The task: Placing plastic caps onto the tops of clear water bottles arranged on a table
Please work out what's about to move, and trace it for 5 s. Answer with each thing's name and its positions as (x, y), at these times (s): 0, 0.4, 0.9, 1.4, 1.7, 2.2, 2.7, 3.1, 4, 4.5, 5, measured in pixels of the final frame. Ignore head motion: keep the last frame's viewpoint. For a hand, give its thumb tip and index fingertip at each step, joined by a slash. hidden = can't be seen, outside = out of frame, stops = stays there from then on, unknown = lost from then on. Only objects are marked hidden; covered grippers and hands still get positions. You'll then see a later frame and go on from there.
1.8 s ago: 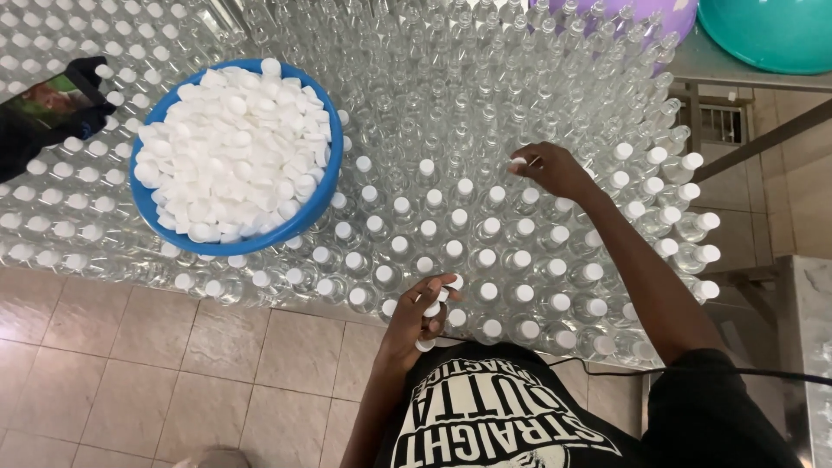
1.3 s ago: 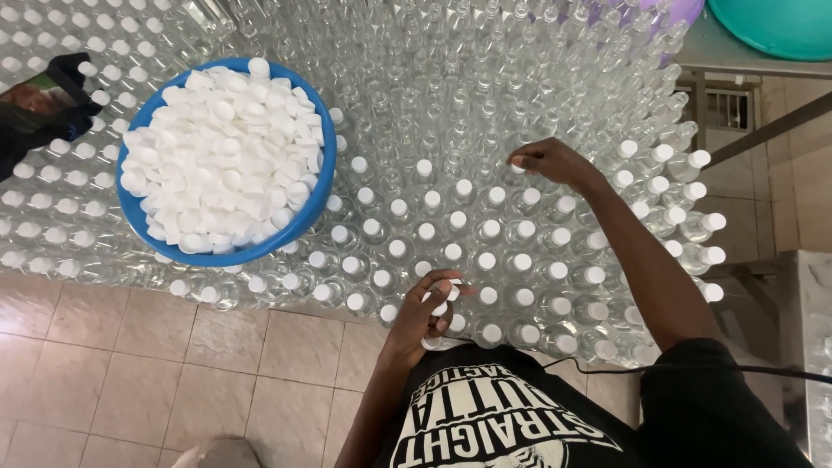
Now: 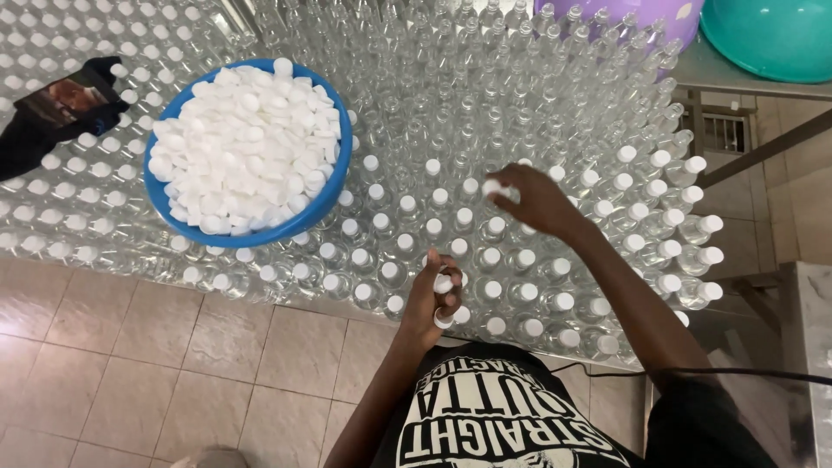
white plastic bottle cap: (493, 189) (493, 160) (492, 163) (495, 155) (493, 164) stops
white plastic bottle cap: (443, 283) (414, 287) (418, 282) (429, 272) (427, 262) (458, 224) (400, 173) stops
white plastic bottle cap: hidden hidden hidden hidden hidden (426, 285) (375, 293) (366, 293) (374, 280) (414, 274) (464, 186)
white plastic bottle cap: (443, 321) (422, 324) (424, 320) (430, 321) (431, 317) (428, 334) (388, 339) (378, 338) (385, 330) (408, 330) (425, 321)
left hand: (433, 252)/(449, 264) (417, 268)/(419, 269) (423, 269)/(420, 263) (425, 263)/(437, 256) (423, 260)/(429, 250) (423, 268)/(443, 257) (377, 278)/(399, 268) (367, 279)/(387, 274) (371, 269)/(394, 265) (408, 272)/(419, 260) (412, 259)/(436, 255)
right hand: (491, 201)/(485, 182) (489, 168)/(489, 156) (484, 158)/(483, 157) (491, 162)/(491, 148) (446, 274)/(437, 250) (465, 234)/(464, 218) (407, 181)/(402, 166) (402, 181)/(399, 172) (396, 172)/(396, 170) (409, 261)/(409, 247) (457, 202)/(453, 181)

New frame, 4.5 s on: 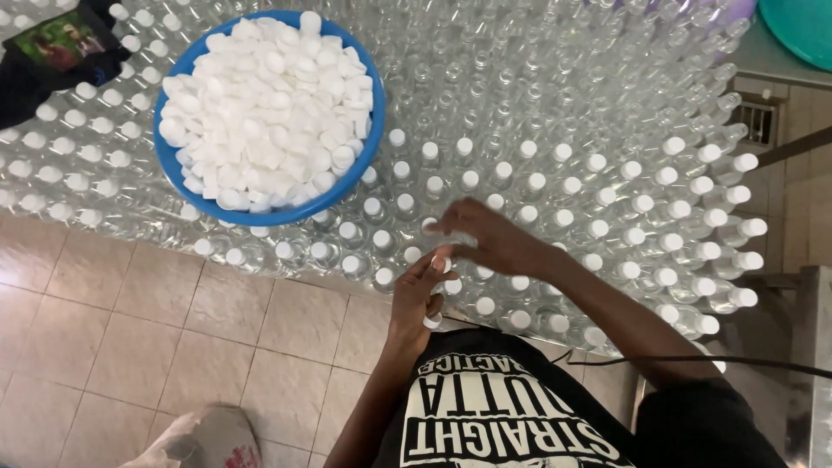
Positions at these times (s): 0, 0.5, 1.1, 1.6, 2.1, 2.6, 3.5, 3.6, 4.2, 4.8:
white plastic bottle cap: (443, 264) (501, 171) (499, 130) stops
white plastic bottle cap: (432, 320) (454, 316) (438, 317) (443, 306) (472, 277) (555, 252) (644, 128) (644, 136) stops
left hand: (436, 260)/(446, 247) (440, 246)/(464, 243) (424, 256)/(438, 252) (432, 252)/(445, 250) (440, 235)/(447, 234) (487, 235)/(493, 233) (450, 265)/(452, 259) (451, 264)/(451, 260) (387, 199)/(367, 177) (335, 108)/(297, 75)
right hand: (441, 251)/(440, 235) (491, 188)/(489, 164) (488, 135)/(491, 130) (489, 131)/(491, 128) (484, 201)/(482, 170) (531, 261)/(520, 239) (636, 130)/(633, 129) (636, 129)/(631, 129) (637, 132)/(630, 131) (636, 124)/(633, 127)

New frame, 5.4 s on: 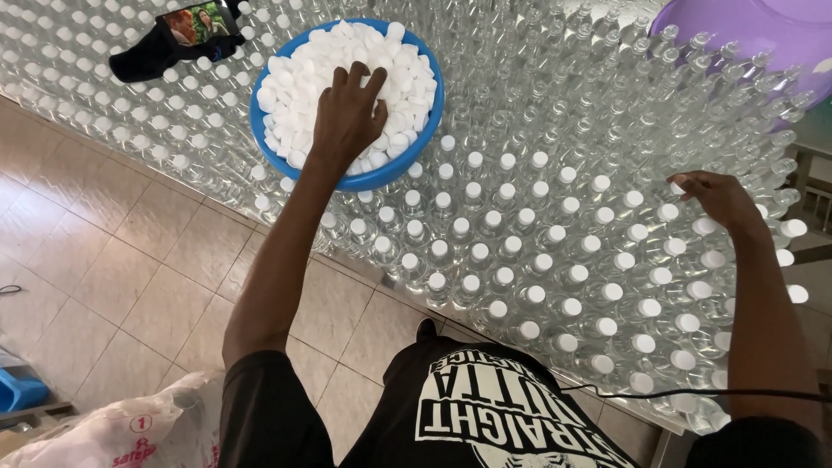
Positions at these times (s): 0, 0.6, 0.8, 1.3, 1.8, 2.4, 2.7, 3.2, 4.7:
white plastic bottle cap: (677, 187) (679, 187) (678, 188) (682, 183) (714, 169) stops
handful of white bottle caps: hidden hidden (347, 62) (365, 102) (487, 214) (473, 241) (468, 251) (472, 263) (518, 301)
white plastic bottle cap: hidden hidden hidden hidden hidden (592, 219) (666, 180) (639, 167) (659, 167)
left hand: (377, 99)/(379, 75) (374, 86)/(370, 61) (353, 59)/(343, 33) (369, 58)/(383, 45) (499, 183)/(515, 178) (479, 219)/(493, 211) (471, 228)/(486, 221) (477, 239)/(489, 234) (541, 273)/(547, 295)
right hand: (678, 176)/(672, 180) (679, 176)/(671, 180) (679, 175)/(672, 180) (677, 178)/(686, 172) (507, 259)/(506, 235) (595, 230)/(583, 209) (649, 185)/(659, 170) (633, 167)/(635, 167) (550, 267)/(541, 259)

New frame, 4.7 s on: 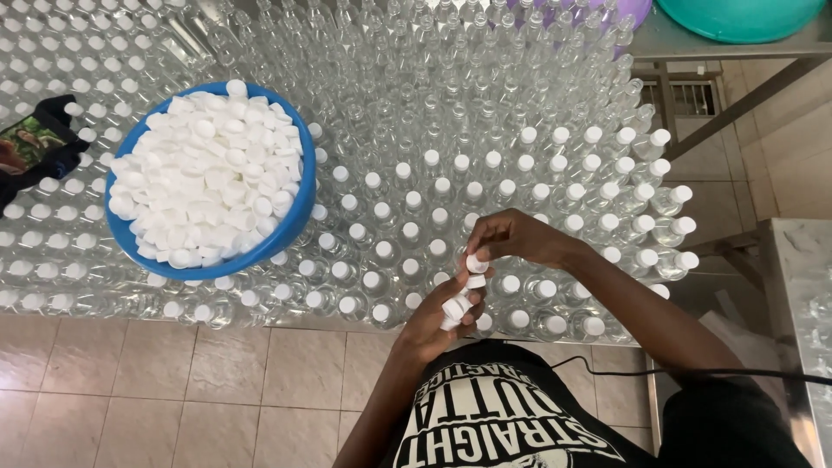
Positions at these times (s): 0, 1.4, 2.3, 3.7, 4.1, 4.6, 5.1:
handful of white bottle caps: (458, 304) (421, 301) (418, 292) (420, 304) (406, 309) (410, 302) (414, 292)
white plastic bottle cap: (476, 263) (498, 127) (498, 133) hidden hidden hidden hidden
left hand: (467, 270)/(481, 288) (415, 275)/(437, 264) (412, 263)/(434, 255) (414, 268)/(445, 261) (398, 275)/(426, 265) (404, 268)/(430, 261) (411, 258)/(432, 255)
right hand: (473, 261)/(464, 255) (492, 141)/(491, 127) (495, 126)/(493, 126) (468, 136)/(464, 125) (465, 126)/(463, 123) (463, 132)/(461, 132) (460, 133)/(460, 132)

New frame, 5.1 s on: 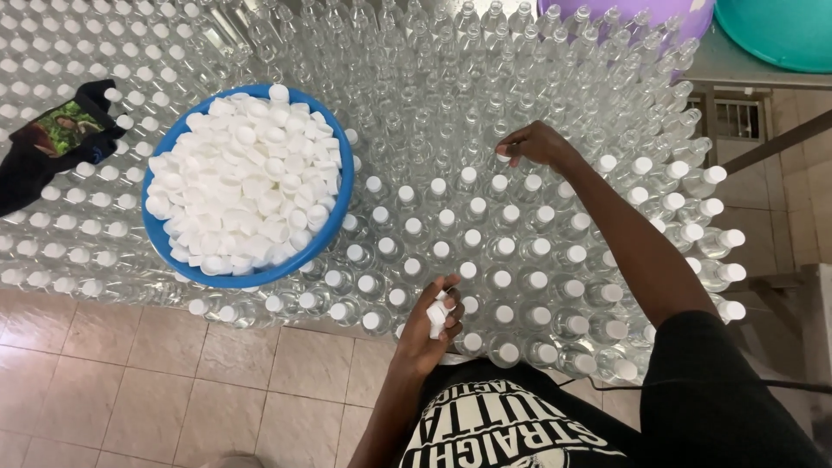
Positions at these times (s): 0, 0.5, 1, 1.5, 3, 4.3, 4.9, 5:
handful of white bottle caps: (438, 316) (441, 322) (454, 342) (458, 350) (408, 331) (430, 329) (397, 339) (392, 340)
white plastic bottle cap: hidden hidden (453, 311) (473, 304) (481, 140) (472, 142) stops
white plastic bottle cap: hidden hidden hidden hidden hidden (429, 314) (446, 148) (444, 148)
left hand: (437, 280)/(459, 278) (447, 286)/(467, 281) (469, 300)/(477, 318) (472, 311)/(485, 322) (396, 288)/(410, 312) (417, 282)/(427, 307) (382, 298)/(396, 314) (377, 299)/(391, 314)
right hand: (496, 149)/(495, 147) (501, 155)/(501, 139) (481, 323)/(444, 313) (476, 315)/(465, 290) (471, 136)/(473, 134) (430, 324)/(428, 303) (445, 162)/(441, 142) (442, 162)/(439, 142)

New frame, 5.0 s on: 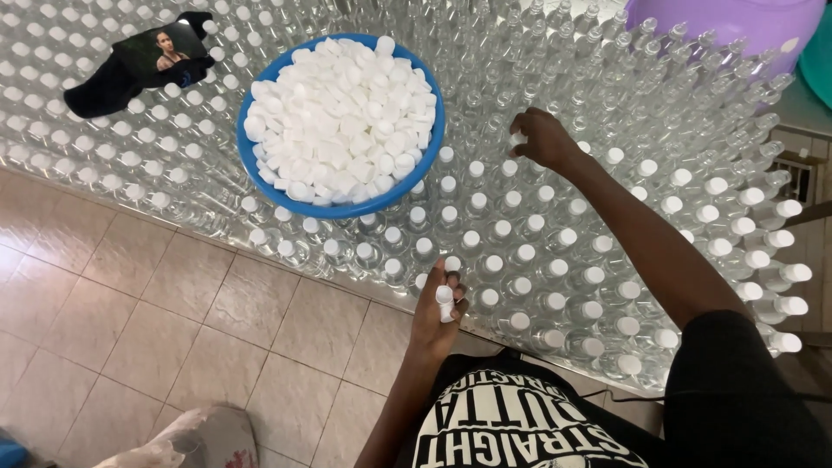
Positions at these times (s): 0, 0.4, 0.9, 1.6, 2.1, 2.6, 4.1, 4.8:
handful of white bottle caps: (445, 303) (447, 301) (452, 294) (456, 283) (485, 288) (506, 292) (517, 302) (540, 310)
white plastic bottle cap: hidden hidden hidden hidden hidden (611, 238) (792, 172) (792, 176)
white plastic bottle cap: hidden hidden hidden hidden hidden hidden (523, 283) (546, 289)
left hand: (437, 262)/(449, 278) (441, 261)/(451, 275) (446, 257)/(452, 274) (451, 247)/(461, 258) (495, 248)/(490, 246) (514, 261)/(517, 256) (517, 271)/(522, 274) (536, 275)/(544, 288)
right hand: (512, 151)/(513, 131) (508, 147)/(512, 138) (509, 139)/(509, 138) (508, 140)/(509, 137) (493, 286)/(496, 260) (582, 259)/(577, 231) (771, 170)/(760, 173) (779, 169)/(769, 169)

